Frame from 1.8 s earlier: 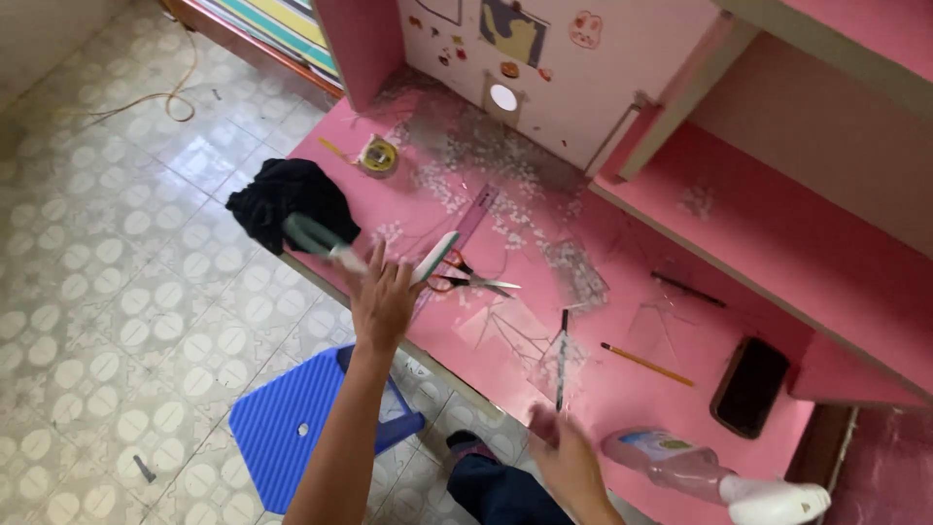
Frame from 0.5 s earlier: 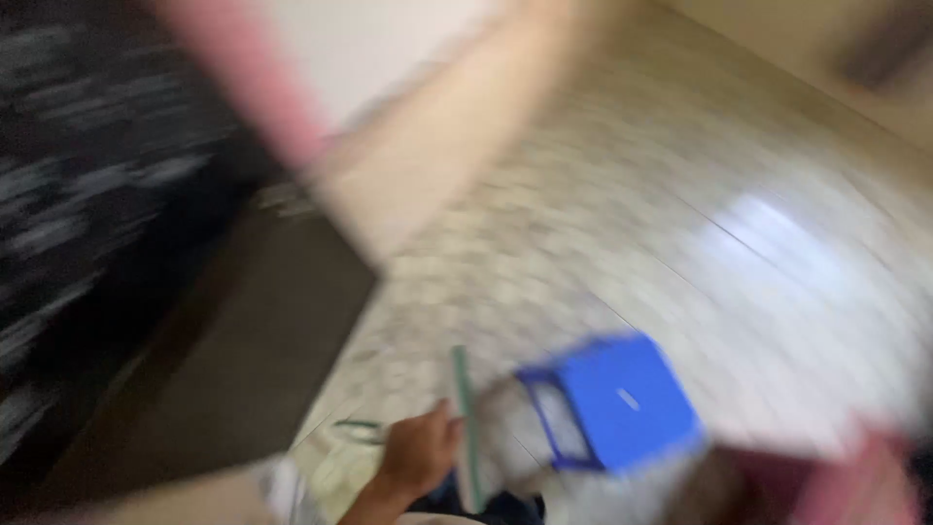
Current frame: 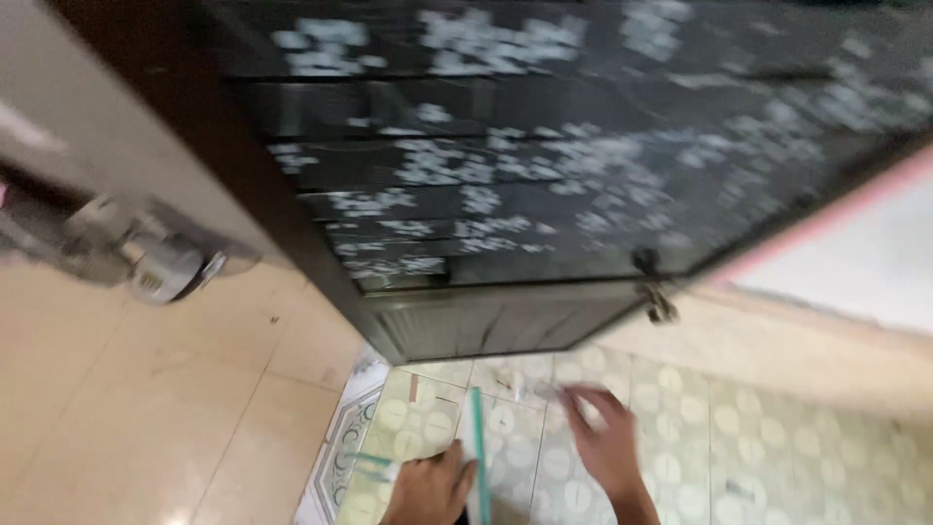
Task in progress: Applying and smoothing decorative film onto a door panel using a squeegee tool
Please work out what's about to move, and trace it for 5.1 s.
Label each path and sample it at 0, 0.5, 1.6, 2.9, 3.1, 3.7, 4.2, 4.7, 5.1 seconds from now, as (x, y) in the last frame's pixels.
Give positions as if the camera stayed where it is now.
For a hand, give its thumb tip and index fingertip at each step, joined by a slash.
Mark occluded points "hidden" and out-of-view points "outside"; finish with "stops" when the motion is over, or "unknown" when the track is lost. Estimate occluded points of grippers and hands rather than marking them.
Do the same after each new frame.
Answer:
green and white squeegee: (464, 459) (444, 466) (462, 483) (472, 483) (473, 485) (424, 389) (419, 312) (396, 314) (395, 313)
small floral film piece: (539, 389) (471, 267) (466, 263) (461, 263) (460, 264) (461, 269) (441, 261) stops
left hand: (475, 467)/(456, 457) (453, 462)/(435, 463) (468, 475)/(456, 483) (473, 475)/(468, 488) (473, 477)/(470, 490) (435, 372)/(430, 368) (431, 306)/(429, 298) (409, 286)/(404, 303) (412, 289)/(404, 305)
right hand: (564, 397)/(564, 396) (481, 273)/(477, 264) (474, 298)/(455, 269) (471, 292)/(452, 269) (471, 290)/(451, 268) (473, 304)/(450, 282) (476, 280)/(445, 271) (481, 285)/(451, 268) (479, 288)/(452, 271)

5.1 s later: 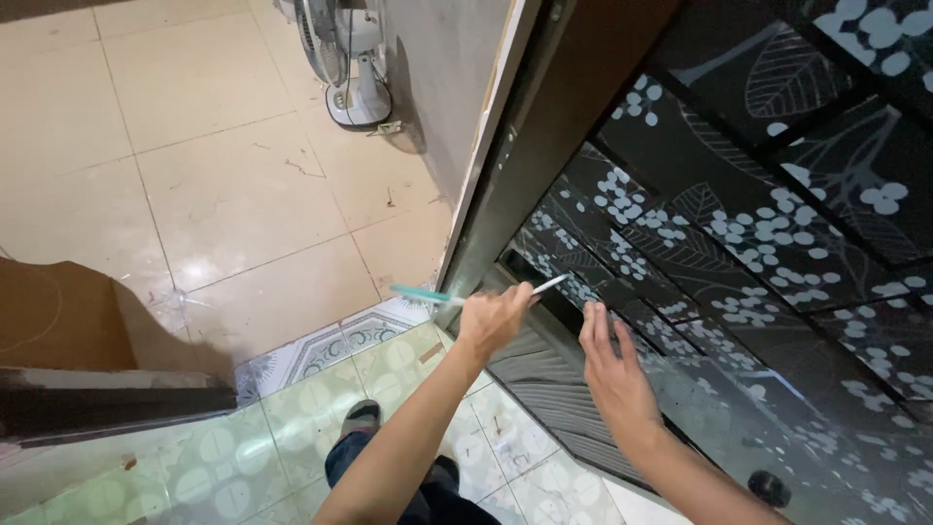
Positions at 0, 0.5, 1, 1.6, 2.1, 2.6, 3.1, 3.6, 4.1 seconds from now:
green and white squeegee: (503, 302) (491, 297) (489, 296) (491, 292) (528, 327) (511, 316) (548, 359) (556, 359) (544, 375)
small floral film piece: (589, 302) (590, 299) (593, 300) (592, 301) (611, 328) (607, 324) (628, 351) (626, 349) (632, 363)
left hand: (537, 298)/(517, 303) (519, 276)/(503, 286) (515, 284)/(500, 292) (518, 275)/(508, 283) (561, 331)/(549, 320) (549, 316)/(529, 317) (579, 362)/(569, 362) (591, 353)/(575, 349) (564, 371)/(545, 376)
right hand: (597, 358)/(589, 319) (598, 359)/(594, 322) (600, 364)/(595, 325) (596, 363)/(595, 324) (605, 397)/(606, 348) (605, 383)/(597, 339) (633, 418)/(636, 372) (655, 408)/(639, 370) (643, 405)/(624, 374)

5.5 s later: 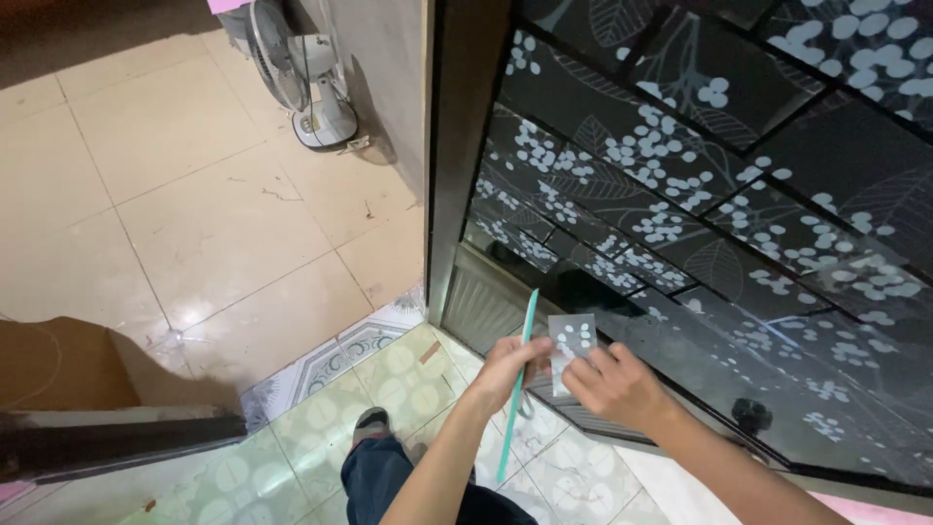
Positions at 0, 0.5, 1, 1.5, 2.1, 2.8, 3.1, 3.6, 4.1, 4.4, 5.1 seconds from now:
green and white squeegee: (516, 382) (555, 346) (556, 339) (518, 331) (499, 362) (542, 332) (550, 322) (524, 312) (526, 320) (540, 319) (533, 315)
small floral film piece: (573, 350) (584, 294) (581, 287) (582, 290) (576, 281) (596, 299) stops
left hand: (551, 344)/(555, 357) (565, 302)/(571, 303) (556, 306)/(559, 299) (548, 311)/(528, 320) (521, 336)/(502, 350) (576, 325)/(568, 327) (584, 313)/(568, 320) (553, 291)/(538, 302) (551, 301)/(536, 311) (577, 310)/(559, 316) (557, 296)/(544, 310)
right hand: (574, 361)/(587, 385) (615, 344)/(592, 324) (616, 342)/(597, 314) (617, 340)/(599, 312) (584, 326)/(560, 286) (631, 351)/(604, 319) (621, 368)/(606, 323) (621, 357)/(605, 313) stops

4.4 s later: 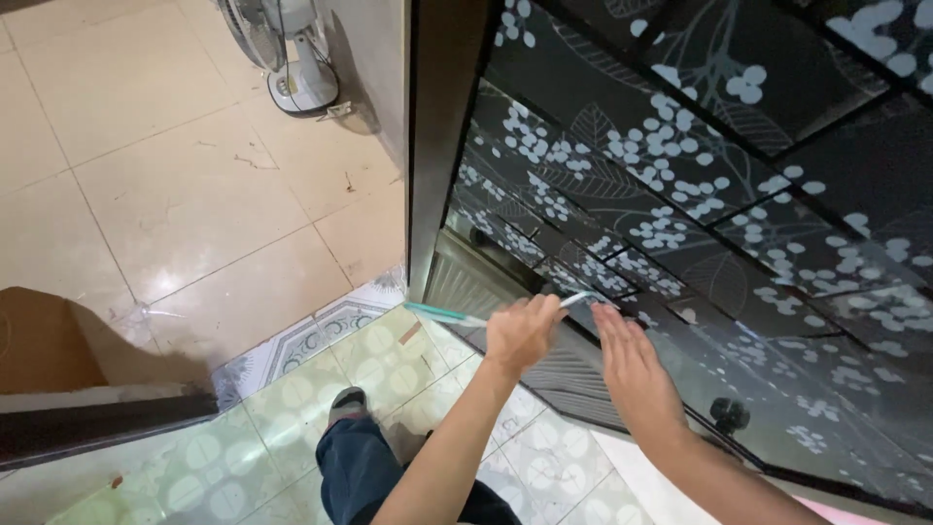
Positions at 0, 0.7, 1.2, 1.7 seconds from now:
left hand: (565, 310)/(546, 315) (545, 297)/(530, 310) (551, 293)/(548, 307) (562, 299)/(540, 306)

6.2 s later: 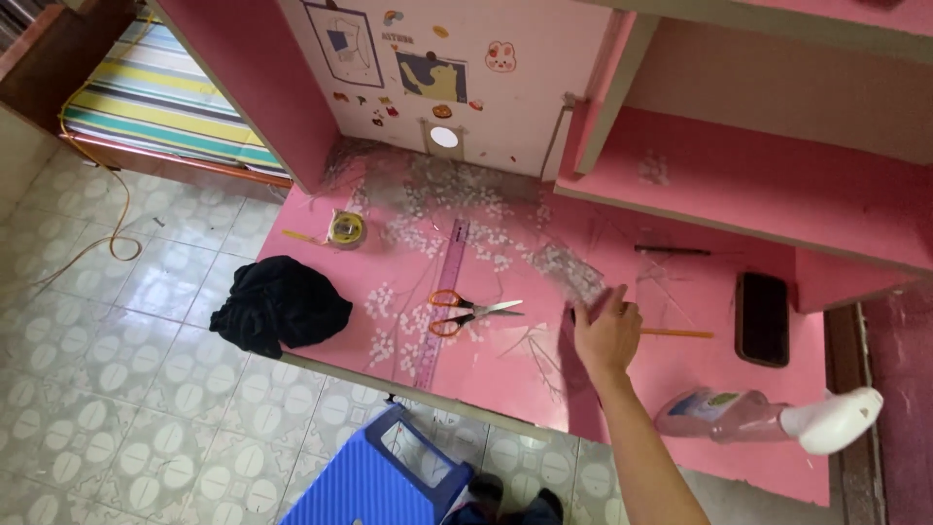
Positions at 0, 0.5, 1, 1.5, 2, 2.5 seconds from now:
green and white squeegee: hidden hidden hidden (458, 491) (459, 491) (472, 425)
larger floral film piece: (569, 271) (560, 279) (551, 271) (530, 420) (621, 477) (662, 474)
translucent film sheet: hidden hidden hidden (501, 410) (509, 417) (457, 303)
right hand: (575, 306)/(614, 292) (586, 301)/(596, 289) (565, 290)/(580, 277) (504, 475)/(512, 426) (637, 483)/(650, 477) (675, 487)/(705, 463)

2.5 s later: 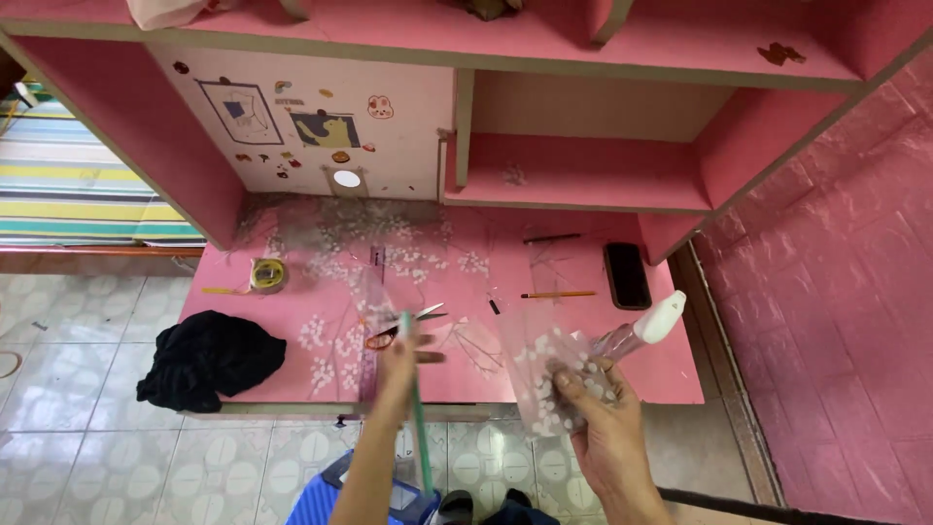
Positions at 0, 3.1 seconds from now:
green and white squeegee: (415, 401) outside
larger floral film piece: (551, 373) outside
clear spray bottle with white nozzle: (627, 337) outside
left hand: (416, 327)/(433, 339) outside
right hand: (560, 379)/(578, 359) outside

